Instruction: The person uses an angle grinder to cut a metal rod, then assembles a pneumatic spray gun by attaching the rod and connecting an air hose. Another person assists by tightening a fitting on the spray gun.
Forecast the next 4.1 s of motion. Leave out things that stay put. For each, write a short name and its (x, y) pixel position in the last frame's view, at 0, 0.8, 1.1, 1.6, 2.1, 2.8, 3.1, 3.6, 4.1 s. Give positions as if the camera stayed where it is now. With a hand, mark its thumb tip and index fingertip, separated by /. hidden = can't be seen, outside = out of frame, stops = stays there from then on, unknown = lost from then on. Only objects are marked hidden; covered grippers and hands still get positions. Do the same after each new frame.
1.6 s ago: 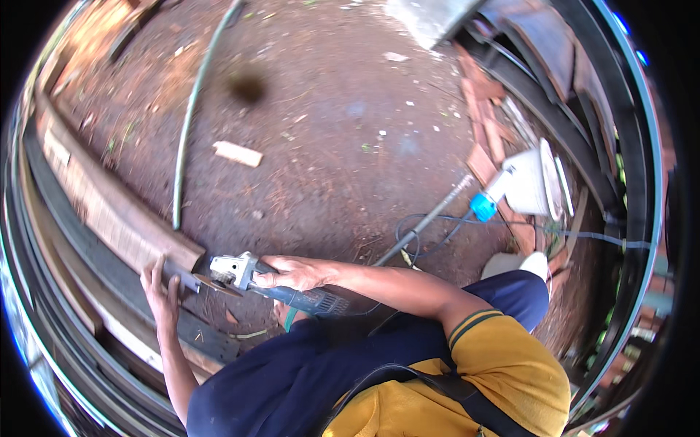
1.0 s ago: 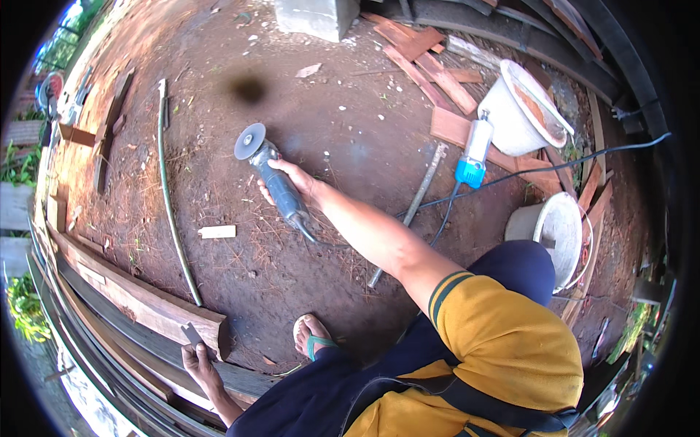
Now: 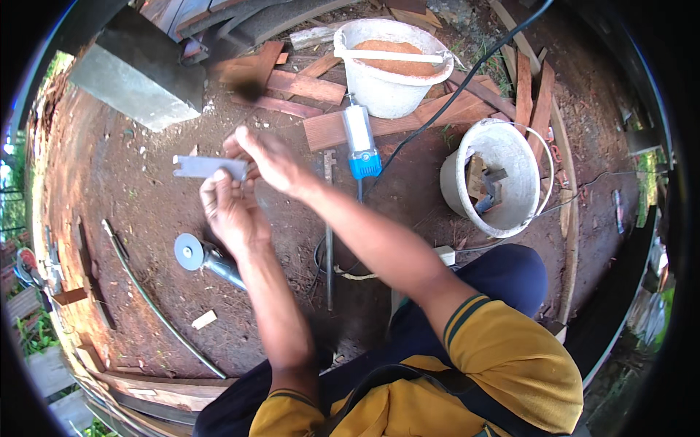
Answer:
flat notched metal spanner: (210, 167) (402, 110) (380, 103) (338, 156) (326, 161) (326, 155) (342, 137) (357, 131) (396, 104)
silver and blue trim router: (361, 140) (358, 156) (340, 183) (333, 191) (333, 195) (332, 188) (339, 172) (346, 157) (233, 201)
left hand: (220, 173)/(219, 171) (361, 148)/(347, 126) (329, 191)/(329, 136) (332, 201)/(333, 146) (330, 205)/(334, 146) (346, 190)/(324, 142) (356, 174)/(314, 145) (363, 172)/(311, 148) (176, 189)/(202, 157)
right hand: (240, 140)/(235, 157) (427, 115)/(416, 106) (419, 105)/(398, 93) (388, 167)/(356, 153) (379, 176)/(342, 161) (381, 169)/(346, 155) (390, 145)/(361, 134) (393, 141)/(366, 128) (386, 130)/(392, 116)

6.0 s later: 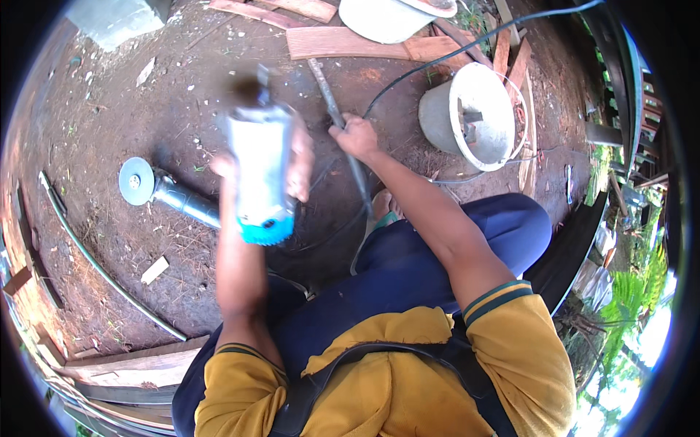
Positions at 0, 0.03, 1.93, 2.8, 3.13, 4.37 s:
flat notched metal spanner: hidden hidden (397, 36) hidden hidden outside
silver and blue trim router: (260, 169) (272, 177) (303, 81) hidden (159, 42) (272, 120)
long pipe-handled wrench: (343, 133) (345, 131) (388, 43) hidden outside (318, 56)
left hand: (209, 164)/(289, 133) (228, 171)/(307, 149) (276, 89)/(283, 27) (344, 183)/(336, 168) (89, 44)/(189, 45) (306, 133)/(278, 98)
right hand: (328, 130)/(338, 127) (331, 126)/(338, 126) (353, 56)/(364, 53) unknown

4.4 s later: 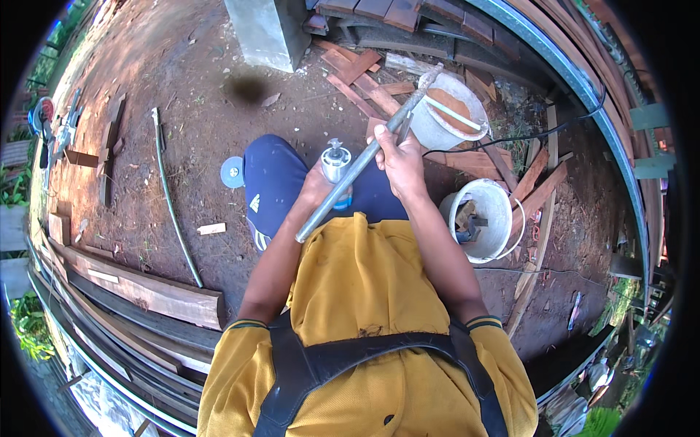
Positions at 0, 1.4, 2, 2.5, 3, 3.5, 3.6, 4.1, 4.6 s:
flat notched metal spanner: (406, 127) (371, 177) (368, 178) (366, 177) (360, 177) (347, 183) (350, 182) (351, 196) (338, 238)
silver and blue trim router: (337, 175) (343, 205) stops
long pipe-handled wrench: (369, 153) (264, 157) (325, 146) (323, 148) (325, 147) (313, 144) (297, 142) (271, 225) (268, 292)
left hand: (352, 190)/(346, 164) (272, 190)/(264, 186) (347, 166)/(334, 158) (340, 165)/(333, 156) (334, 165)/(337, 157) (312, 175)/(314, 166) (298, 177)/(290, 173) (238, 267)/(223, 255) (239, 312)/(220, 295)
right hand: (378, 126)/(379, 132) (379, 184)/(380, 168) (370, 182)/(371, 172) (370, 182)/(371, 171) (362, 181)/(363, 172) (349, 191)/(354, 180) (350, 190)/(356, 181) (352, 206)/(356, 193) (344, 247)/(341, 232)

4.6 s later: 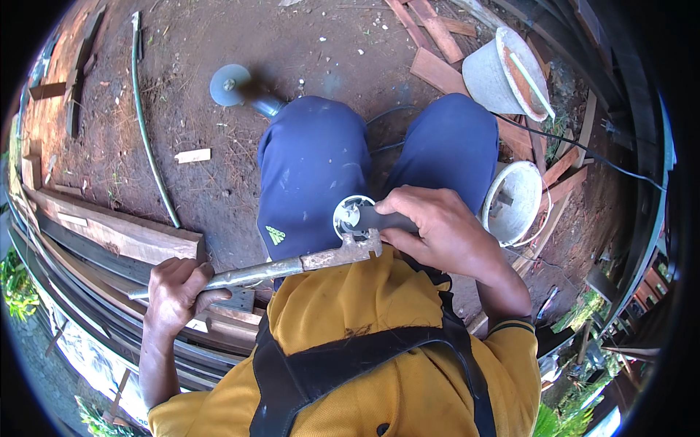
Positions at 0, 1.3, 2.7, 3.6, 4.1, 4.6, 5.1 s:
flat notched metal spanner: (383, 219) (399, 171) (403, 167) (403, 167) hidden hidden hidden
long pipe-handled wrench: (268, 270) (273, 222) (268, 220) (276, 220) (333, 160) (331, 168) (334, 158)
left hand: (230, 299)/(204, 276) (249, 253)/(228, 243) (254, 238)/(225, 242) (278, 229)/(258, 218) (333, 178)/(311, 170) (332, 183)/(309, 173) (336, 174)/(314, 165)
right hand: (389, 234)/(388, 211) (394, 182)/(399, 161) (396, 181)/(401, 151) (416, 162)/(418, 161) (426, 140)/(425, 138) (424, 147)/(421, 144) (432, 143)/(423, 138)

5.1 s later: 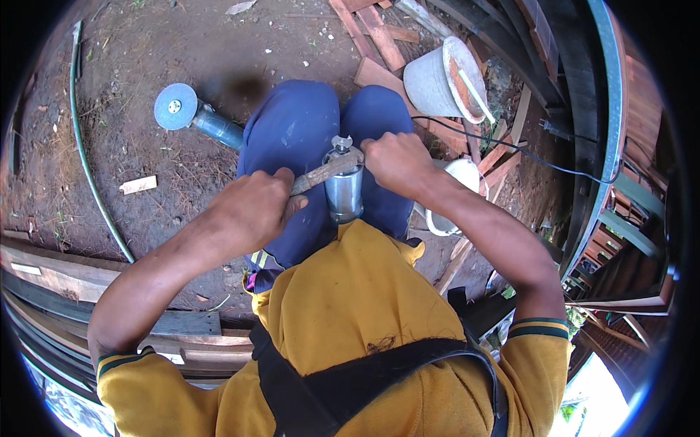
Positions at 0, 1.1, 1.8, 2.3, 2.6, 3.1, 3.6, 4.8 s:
flat notched metal spanner: hidden hidden hidden (369, 179) (361, 185) (386, 253) (389, 271) (378, 283)
silver and blue trim router: (345, 190) (345, 190) (345, 190) (345, 190) (345, 190) (359, 228) (352, 237) (345, 246)
long pipe-handled wrench: (297, 186) (295, 184) (294, 184) (286, 195) (271, 221) (313, 294) (326, 315) (326, 325)
left hand: (302, 202)/(277, 193) (296, 200)/(275, 191) (294, 201)/(275, 190) (300, 210)/(272, 201) (292, 231)/(258, 228) (330, 304)/(301, 300) (341, 327)/(326, 324) (347, 329)/(331, 327)
right hand: (382, 158)/(373, 153) (386, 164)/(380, 161) (386, 161)/(380, 158) (382, 188)/(383, 176) (361, 200)/(370, 202) (380, 290)/(395, 288) (380, 300)/(388, 299) (374, 305)/(378, 299)

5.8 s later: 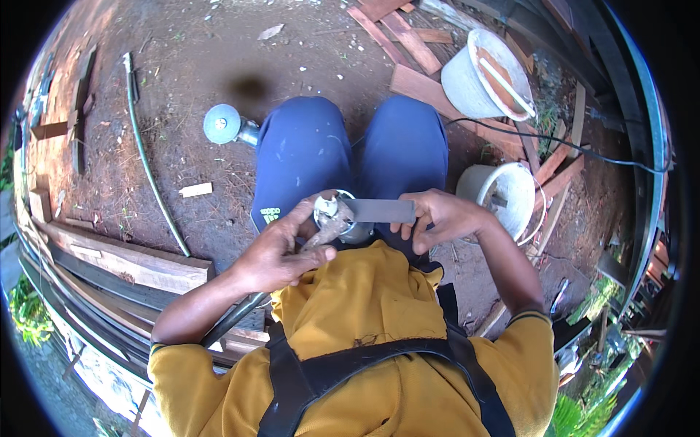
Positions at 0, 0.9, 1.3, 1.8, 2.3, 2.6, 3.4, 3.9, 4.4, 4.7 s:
flat notched metal spanner: (381, 211) (338, 173) (596, 275) hidden hidden hidden hidden hidden hidden hidden
silver and blue trim router: (346, 221) (333, 198) outside hidden hidden hidden hidden hidden hidden hidden
long pipe-handled wrench: (282, 273) (286, 166) (414, 374) hidden hidden hidden hidden hidden hidden hidden
left hand: (334, 251)/(326, 193) (284, 204)/(290, 163) (548, 398)/(588, 179) unknown
right hand: (407, 250)/(388, 217) (320, 222)/(330, 147) (545, 343)/(627, 201) unknown

